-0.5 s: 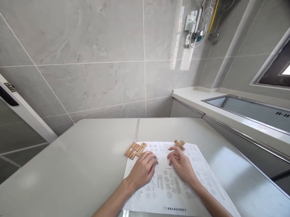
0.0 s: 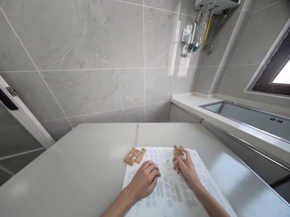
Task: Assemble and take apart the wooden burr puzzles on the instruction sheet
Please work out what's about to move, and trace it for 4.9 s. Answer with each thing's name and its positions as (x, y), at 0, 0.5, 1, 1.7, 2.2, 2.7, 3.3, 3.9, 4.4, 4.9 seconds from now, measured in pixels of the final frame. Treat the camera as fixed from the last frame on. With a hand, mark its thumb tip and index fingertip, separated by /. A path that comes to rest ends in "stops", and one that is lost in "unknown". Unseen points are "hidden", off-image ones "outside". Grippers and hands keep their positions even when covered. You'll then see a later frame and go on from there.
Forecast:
small pale wooden block burr puzzle: (179, 151) (171, 151) (156, 170) (160, 178) (160, 178) (160, 176) (160, 170) (164, 173) (162, 174) (164, 187)
left hand: (156, 175)/(162, 179) (157, 174)/(162, 176) (163, 184)/(160, 163) (166, 199)/(164, 169) (167, 199)/(164, 169) (169, 199)/(165, 169) (170, 187)/(165, 166) (173, 189)/(167, 163) (172, 190)/(164, 163) (170, 213)/(170, 178)
right hand: (175, 155)/(178, 151) (170, 156)/(171, 156) (163, 170)/(162, 173) (162, 185)/(160, 183) (166, 181)/(161, 181) (166, 180)/(159, 179) (165, 170)/(165, 183) (166, 168)/(176, 183) (166, 169)/(164, 181) (169, 199)/(170, 210)

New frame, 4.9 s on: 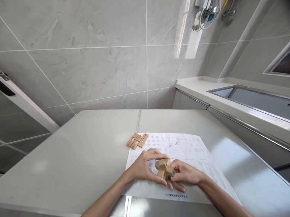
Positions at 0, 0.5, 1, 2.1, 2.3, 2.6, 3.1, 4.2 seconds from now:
small pale wooden block burr puzzle: (164, 169) (161, 156) (159, 151) (157, 146) (158, 147) (157, 148) (161, 146) (166, 148)
left hand: (170, 192)/(171, 161) (171, 170)/(164, 148) (168, 160)/(159, 145) (162, 153)/(155, 139) (164, 155)/(157, 140) (165, 157)/(159, 142) (161, 156)/(156, 140) (172, 157)/(173, 139)
right hand: (170, 179)/(170, 188) (163, 160)/(164, 165) (162, 154)/(160, 157) (162, 153)/(164, 143) (164, 153)/(165, 144) (165, 151)/(162, 147) (173, 143)/(167, 149) (170, 142)/(171, 148)

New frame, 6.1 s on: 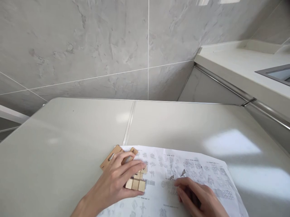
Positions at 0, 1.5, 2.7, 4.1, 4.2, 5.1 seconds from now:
small pale wooden block burr puzzle: (138, 179) (137, 175) (140, 163) stops
left hand: (140, 190)/(145, 168) (146, 204)/(150, 171) (110, 138)/(111, 135) (107, 142)/(112, 141) stops
right hand: (179, 188)/(174, 190) (179, 194)/(176, 200) (178, 191)/(175, 195) stops

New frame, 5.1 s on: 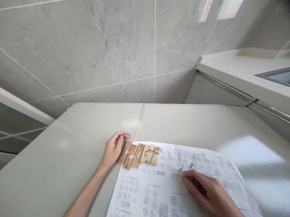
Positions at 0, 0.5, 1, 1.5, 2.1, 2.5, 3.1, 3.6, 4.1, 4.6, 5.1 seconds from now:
flat wooden piece with closed oval slot: (138, 156) (138, 156) (138, 156) (137, 160) (136, 168) (140, 202) (181, 204) (182, 197) (208, 177) (200, 174) (195, 180)
flat notched wooden piece: (130, 157) (130, 157) (129, 163) (129, 164) (128, 172) (131, 206) (170, 194) (168, 191) (189, 184) (185, 181) (183, 183)
left hand: (124, 135)/(128, 136) (131, 146)/(132, 141) (139, 173)/(140, 146) (143, 180)/(146, 150) (142, 190)/(144, 157) outside/(152, 186) (172, 199)/(169, 191) (166, 198)/(166, 204) (186, 182)/(180, 204) (182, 177)/(182, 196) (181, 177)/(177, 196)
right hand: (186, 179)/(183, 184) (186, 179)/(183, 184) (185, 179)/(183, 184) (187, 179)/(184, 184) (186, 179)/(184, 184) (186, 178)/(184, 185) (186, 191)/(182, 184) (186, 210)/(178, 177) (225, 185)/(196, 164) (215, 187)/(188, 159) (209, 203)/(186, 164)

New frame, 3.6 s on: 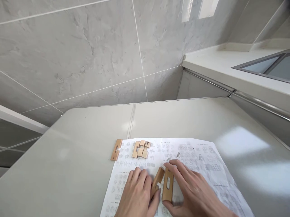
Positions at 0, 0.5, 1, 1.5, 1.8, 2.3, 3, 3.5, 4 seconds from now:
flat wooden piece with closed oval slot: (168, 184) (185, 162) (180, 161) (176, 167) (177, 170) (174, 172) (171, 179) (172, 178) (174, 177)
flat notched wooden piece: (157, 181) (170, 171) (168, 169) (165, 171) (166, 172) (167, 172) (173, 176) (175, 175) (171, 177)
left hand: (154, 188)/(154, 192) (165, 168)/(163, 188) (163, 165)/(165, 182) (162, 165)/(160, 183) (164, 166)/(160, 182) (164, 167)/(159, 182) (165, 170)/(165, 184) (166, 169)/(168, 186) (166, 173)/(168, 187)
right hand: (173, 195)/(164, 167) (195, 166)/(177, 153) (189, 169)/(172, 150) (184, 184)/(170, 155) (182, 190)/(169, 155) (179, 193)/(168, 158) (173, 208)/(166, 161) (173, 206)/(165, 159) (175, 206)/(165, 159)

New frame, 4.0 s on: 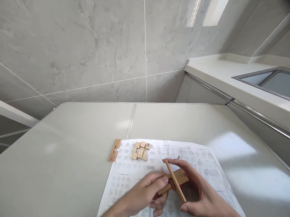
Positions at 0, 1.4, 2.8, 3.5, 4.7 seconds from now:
flat wooden piece with closed oval slot: (175, 181) (90, 143) (159, 156) (161, 157) (159, 160)
flat notched wooden piece: (174, 181) (92, 145) (159, 162) (162, 163) (165, 166)
flat reddish notched wooden piece: (115, 151) (115, 151) (183, 149) (178, 162) (176, 167)
left hand: (170, 177)/(171, 192) (92, 149)/(101, 146) (159, 162)/(167, 167) (162, 162)/(172, 170) (167, 167)/(177, 172)
right hand: (179, 213)/(166, 162) (120, 168)/(114, 155) (187, 156)/(181, 143) (183, 164)/(175, 162) (183, 166)/(174, 164)

